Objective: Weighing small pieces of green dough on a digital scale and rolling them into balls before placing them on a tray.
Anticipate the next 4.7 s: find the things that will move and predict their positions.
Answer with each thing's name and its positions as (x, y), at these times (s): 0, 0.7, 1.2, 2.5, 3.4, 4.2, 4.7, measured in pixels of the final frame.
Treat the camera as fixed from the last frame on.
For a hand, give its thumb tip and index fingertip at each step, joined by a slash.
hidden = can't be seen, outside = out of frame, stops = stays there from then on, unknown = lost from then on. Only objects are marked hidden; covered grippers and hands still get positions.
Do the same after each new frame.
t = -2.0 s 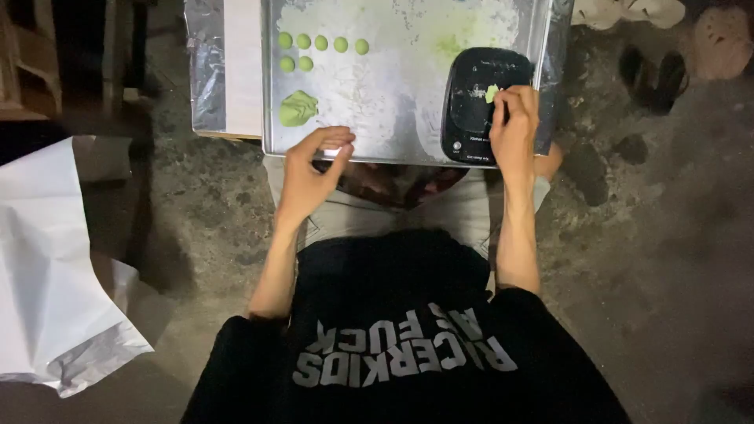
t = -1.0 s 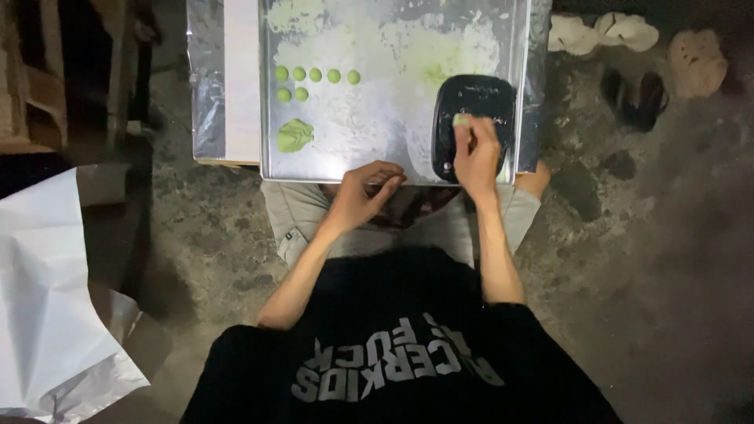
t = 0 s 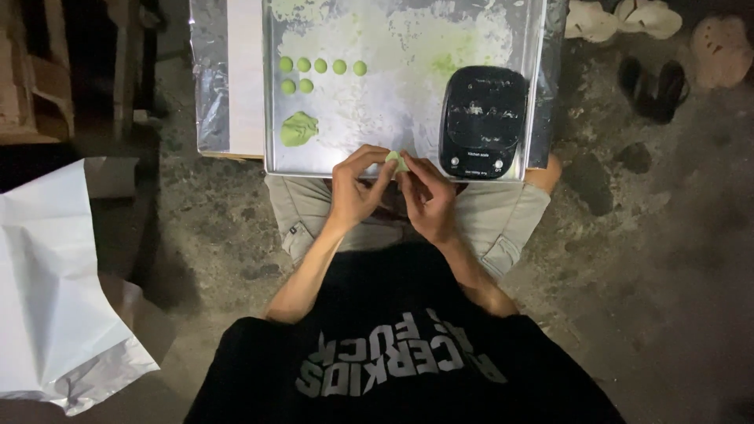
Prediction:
left hand: (395, 162)/(397, 160) (390, 158)/(394, 158) (399, 171)/(401, 162) (395, 169)/(396, 168) (392, 171)/(390, 167) (395, 160)/(393, 162) (390, 137)/(396, 142)
right hand: (405, 175)/(402, 150) (401, 177)/(410, 158) (405, 169)/(403, 160) (404, 173)/(401, 164) (419, 163)/(409, 144) (404, 163)/(398, 150) (407, 142)/(398, 141)

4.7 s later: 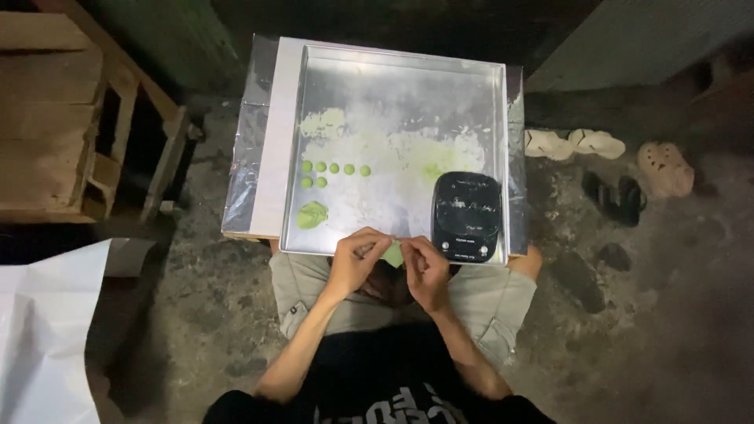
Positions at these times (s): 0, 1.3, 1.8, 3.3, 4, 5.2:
left hand: (389, 241)/(394, 245) (392, 249)/(391, 249) (389, 255)/(401, 257) (395, 253)/(396, 259) (390, 259)/(389, 262) (388, 264)/(397, 255)
right hand: (403, 244)/(395, 243) (401, 251)/(398, 247) (404, 255)/(403, 251) (399, 261)/(401, 252) (403, 276)/(401, 252) (407, 266)/(403, 255)

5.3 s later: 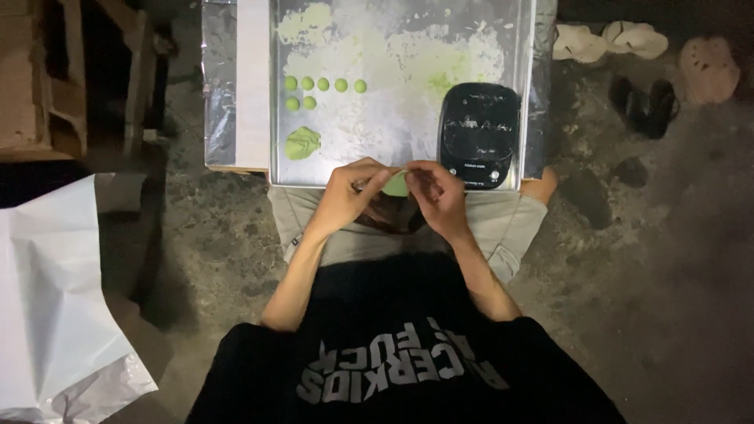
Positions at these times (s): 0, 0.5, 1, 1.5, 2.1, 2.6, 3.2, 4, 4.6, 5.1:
small piece of green dough: (397, 184) (400, 193) (415, 189) (411, 187) (407, 178) (398, 153) (380, 151) (377, 155) (380, 156) (383, 156)
left hand: (386, 173)/(399, 175) (397, 185)/(403, 180) (416, 177)/(418, 185) (409, 177)/(412, 151) (387, 167)/(394, 168) (386, 165)/(393, 154) (381, 164)/(381, 153) (375, 158)/(377, 144) (379, 166)/(384, 150) (380, 175)/(375, 144)
right hand: (408, 179)/(406, 170) (409, 179)/(406, 179) (419, 178)/(416, 170) (417, 182)/(414, 172) (420, 175)/(420, 169) (409, 148)/(412, 135) (391, 163)/(383, 153) (389, 175)/(381, 159) (386, 170)/(398, 145) (389, 166)/(392, 154)

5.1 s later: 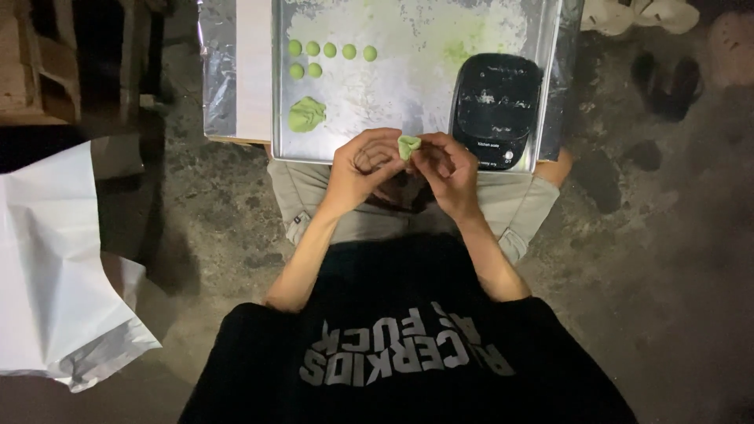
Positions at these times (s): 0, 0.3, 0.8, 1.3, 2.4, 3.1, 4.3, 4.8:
left hand: (403, 165)/(400, 132) (403, 154)/(401, 139) (406, 157)/(408, 139) (411, 151)/(414, 139) (402, 155)/(409, 144) (397, 151)/(399, 138) (397, 148)/(404, 143) (403, 152)/(417, 144)
right hand: (413, 156)/(416, 142) (412, 154)/(413, 145) (409, 160)/(416, 137) (419, 157)/(423, 143) (409, 158)/(406, 146) (411, 161)/(403, 142) (404, 161)/(406, 139) (393, 162)/(395, 144)

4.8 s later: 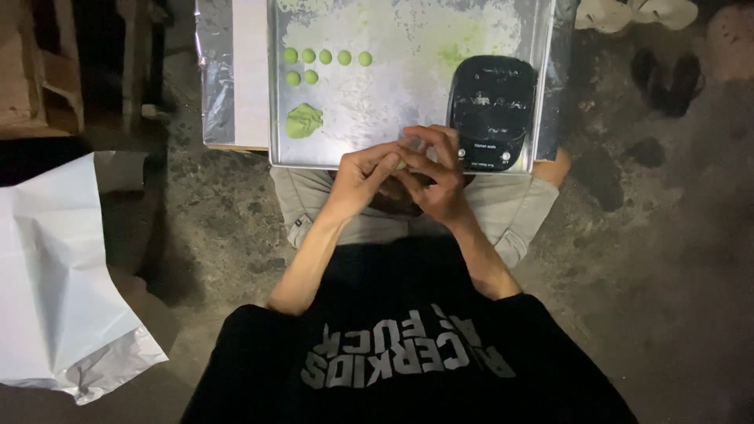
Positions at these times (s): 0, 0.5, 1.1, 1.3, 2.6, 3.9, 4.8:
small piece of green dough: (402, 156) (405, 154) (409, 153) (417, 147) (411, 158) hidden (399, 185)
left hand: (396, 156)/(410, 149) (395, 155)/(404, 147) (400, 154)/(409, 139) (366, 127)/(390, 132) (394, 125)/(428, 76) (421, 172)/(431, 117) (385, 146)/(420, 99)
right hand: (386, 167)/(386, 148) (393, 160)/(403, 151) (395, 164)/(392, 138) (408, 156)/(412, 133) (412, 155)/(431, 101) (403, 235)/(410, 140) (423, 164)/(448, 100)

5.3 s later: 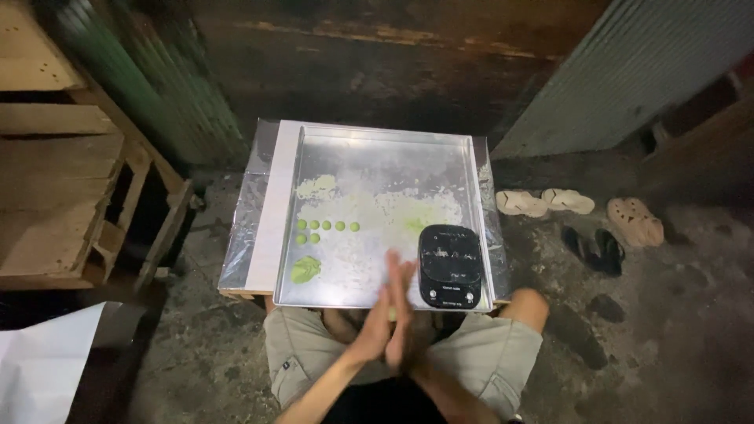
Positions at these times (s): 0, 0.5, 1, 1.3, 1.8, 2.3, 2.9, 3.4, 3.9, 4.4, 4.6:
left hand: (386, 289)/(395, 256) (388, 295)/(407, 273) (365, 282)/(393, 258) (368, 288)/(388, 262) (409, 315)/(390, 261) (385, 297)/(404, 277) (396, 297)/(407, 257) (380, 285)/(398, 257) (381, 281)/(398, 252) (393, 302)/(410, 278) (399, 302)/(420, 280)
right hand: (396, 287)/(403, 246) (400, 288)/(403, 250) (394, 296)/(401, 261) (384, 315)/(388, 277) (391, 304)/(397, 261) (407, 298)/(403, 251) (397, 307)/(403, 259) (398, 297)/(399, 255) (389, 300)/(392, 261) (401, 287)/(410, 251) (398, 357)/(387, 283)

